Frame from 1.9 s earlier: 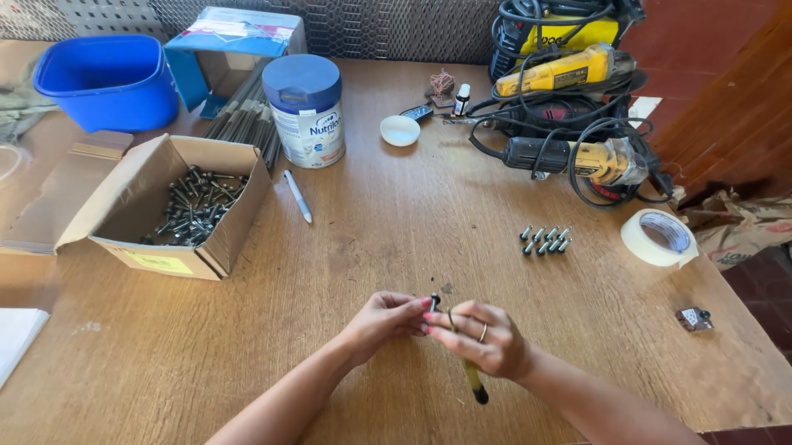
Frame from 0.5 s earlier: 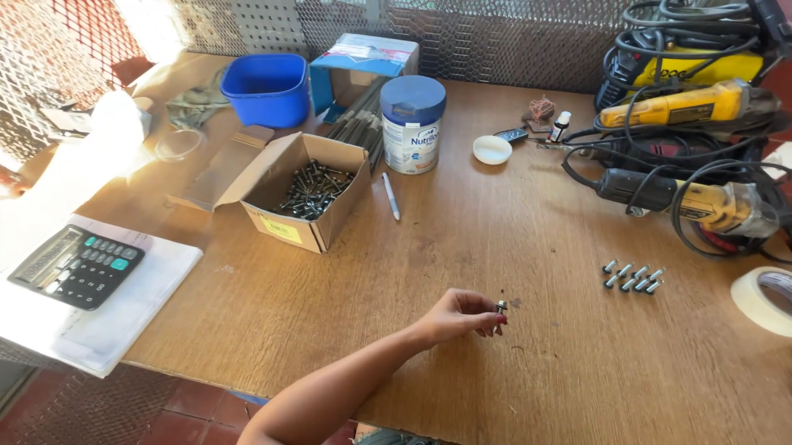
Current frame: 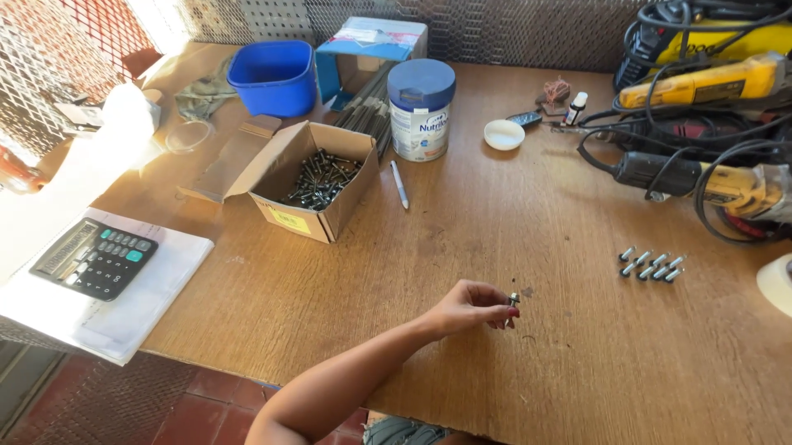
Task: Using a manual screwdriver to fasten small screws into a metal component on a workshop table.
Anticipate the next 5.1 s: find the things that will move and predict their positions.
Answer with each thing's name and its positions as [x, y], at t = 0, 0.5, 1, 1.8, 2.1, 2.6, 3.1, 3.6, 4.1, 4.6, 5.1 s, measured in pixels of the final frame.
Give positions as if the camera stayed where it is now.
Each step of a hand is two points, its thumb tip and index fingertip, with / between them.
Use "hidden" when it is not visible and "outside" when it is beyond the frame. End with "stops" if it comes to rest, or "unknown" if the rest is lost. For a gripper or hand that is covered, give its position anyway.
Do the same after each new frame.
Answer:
yellow screwdriver with black cap: hidden hidden outside [603, 328] [593, 338] [591, 330] [580, 317] [585, 333] [583, 340] [585, 345] [588, 348]
hex-head metal screw: [512, 305] [518, 315] [486, 273] [519, 279] [517, 289] [522, 295] [515, 284] [521, 294] [521, 292] [523, 294] [526, 296]
left hand: [514, 313]/[514, 310] [518, 321]/[518, 318] [493, 285]/[492, 277] [518, 288]/[524, 280] [524, 298]/[523, 291] [525, 300]/[534, 298] [514, 289]/[525, 289] [520, 299]/[529, 302] [518, 296]/[526, 298] [522, 299]/[531, 301] [524, 300]/[534, 304]
right hand: [616, 353]/[583, 339] [566, 289]/[534, 279] [633, 294]/[597, 281] [568, 295]/[564, 277] [551, 306]/[555, 293] [544, 308]/[545, 298] [524, 293]/[534, 294] [528, 304]/[535, 305] [530, 306]/[537, 310] [533, 308]/[542, 314] [535, 310]/[545, 315]

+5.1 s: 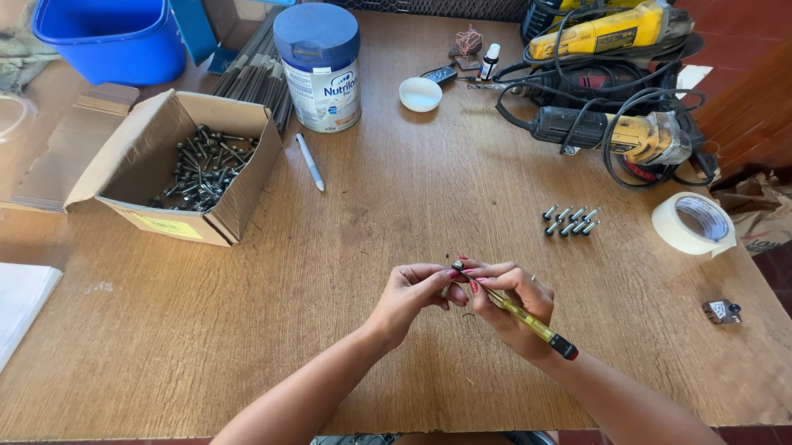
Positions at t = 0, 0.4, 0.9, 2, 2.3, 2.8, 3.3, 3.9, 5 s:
yellow screwdriver with black cap: [522, 316] [521, 317] [518, 315] [513, 321] [511, 322] [511, 322] [513, 326] [508, 323] [517, 322]

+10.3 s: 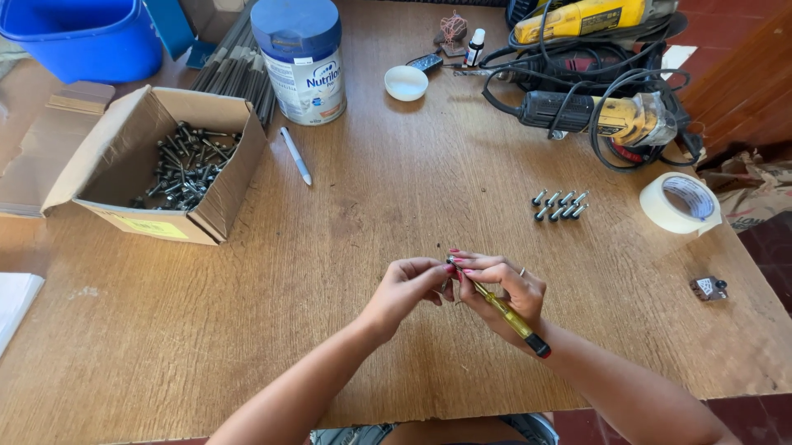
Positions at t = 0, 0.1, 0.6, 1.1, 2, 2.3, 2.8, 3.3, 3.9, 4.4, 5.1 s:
yellow screwdriver with black cap: [502, 310] [503, 312] [503, 310] [502, 310] [497, 306] [505, 303] [504, 296] stops
left hand: [450, 271]/[457, 273] [447, 270]/[457, 275] [448, 268]/[456, 272] [448, 268]/[456, 265] [440, 272]/[438, 265] [441, 269]/[447, 268] [439, 261]/[448, 269] [449, 268]/[451, 264] [451, 265]/[459, 265] [448, 263]/[454, 267] [446, 261]/[455, 271]

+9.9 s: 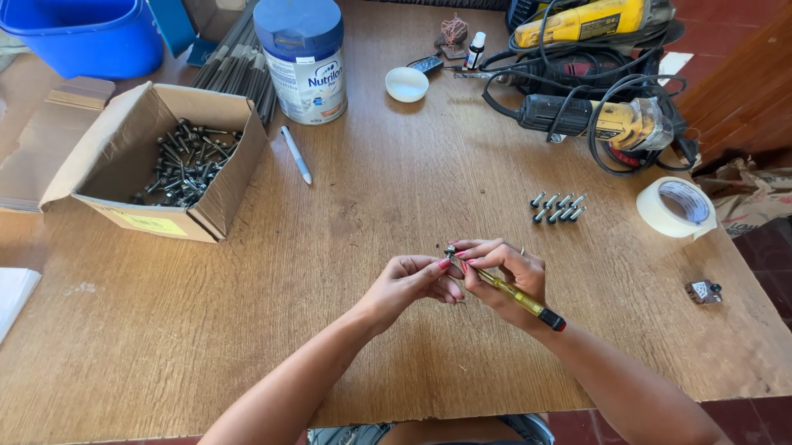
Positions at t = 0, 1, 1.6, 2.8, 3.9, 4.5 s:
yellow screwdriver with black cap: [510, 290] [507, 292] [512, 290] [499, 294] [482, 295] [492, 297]
hex-head metal screw: [448, 256] [447, 259] [450, 255] [442, 256] [323, 179] hidden
left hand: [452, 262]/[465, 273] [454, 274]/[450, 270] [453, 260]/[464, 272] [440, 258]/[452, 271] [327, 189]/[324, 186] [161, 166]/[148, 165]
right hand: [456, 264]/[467, 269] [458, 263]/[466, 269] [459, 262]/[471, 266] [457, 266]/[468, 268] [440, 270]/[438, 274] [451, 271]/[445, 268]

